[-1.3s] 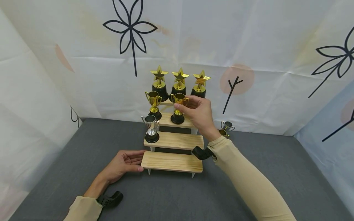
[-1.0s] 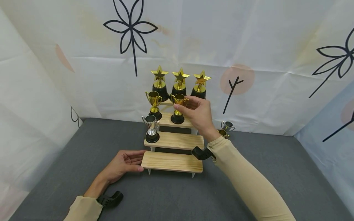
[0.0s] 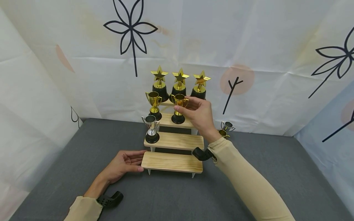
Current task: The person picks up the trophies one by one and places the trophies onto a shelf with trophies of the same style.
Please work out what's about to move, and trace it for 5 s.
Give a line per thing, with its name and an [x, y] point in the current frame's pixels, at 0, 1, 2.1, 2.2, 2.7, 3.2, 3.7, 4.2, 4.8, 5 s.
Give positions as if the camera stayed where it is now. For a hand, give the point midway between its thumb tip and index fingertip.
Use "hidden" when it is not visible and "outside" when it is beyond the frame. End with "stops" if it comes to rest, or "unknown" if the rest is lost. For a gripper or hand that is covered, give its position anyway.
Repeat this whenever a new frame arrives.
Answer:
gold cup trophy: [222, 134] [222, 134] [222, 134] [222, 134] [222, 134] [222, 134] [222, 134] [218, 140] stops
right hand: [178, 102] [195, 107] [219, 126] [220, 127] [226, 127] [227, 129] [223, 133] [220, 136] stops

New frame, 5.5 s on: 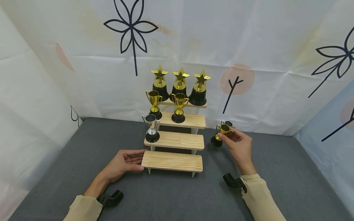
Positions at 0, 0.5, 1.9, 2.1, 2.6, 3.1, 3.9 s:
gold cup trophy: [220, 135] [221, 133] [223, 131] [223, 127] [213, 117] [204, 113] [200, 111]
right hand: [221, 131] [222, 129] [226, 126] [225, 123] [213, 112] [205, 107] [199, 106]

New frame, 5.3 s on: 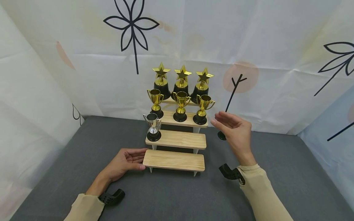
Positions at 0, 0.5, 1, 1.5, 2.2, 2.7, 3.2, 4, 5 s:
silver cup trophy: [222, 134] [222, 134] [222, 134] [222, 134] [222, 134] [226, 131] [225, 130] [228, 128] hidden
right hand: [216, 117] [217, 123] [229, 121] [239, 119] [235, 122] [230, 126] [228, 127] [229, 125] [232, 121]

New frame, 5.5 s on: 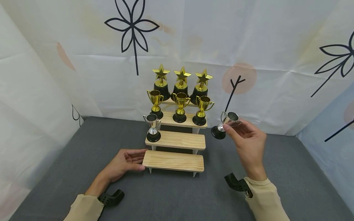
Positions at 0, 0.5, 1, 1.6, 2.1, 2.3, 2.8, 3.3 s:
silver cup trophy: [225, 126] [213, 131] [201, 137] [193, 140] [188, 135] [185, 132] [180, 129] [179, 130]
right hand: [227, 124] [215, 128] [203, 135] [194, 138] [188, 134] [185, 130] [178, 127] [177, 128]

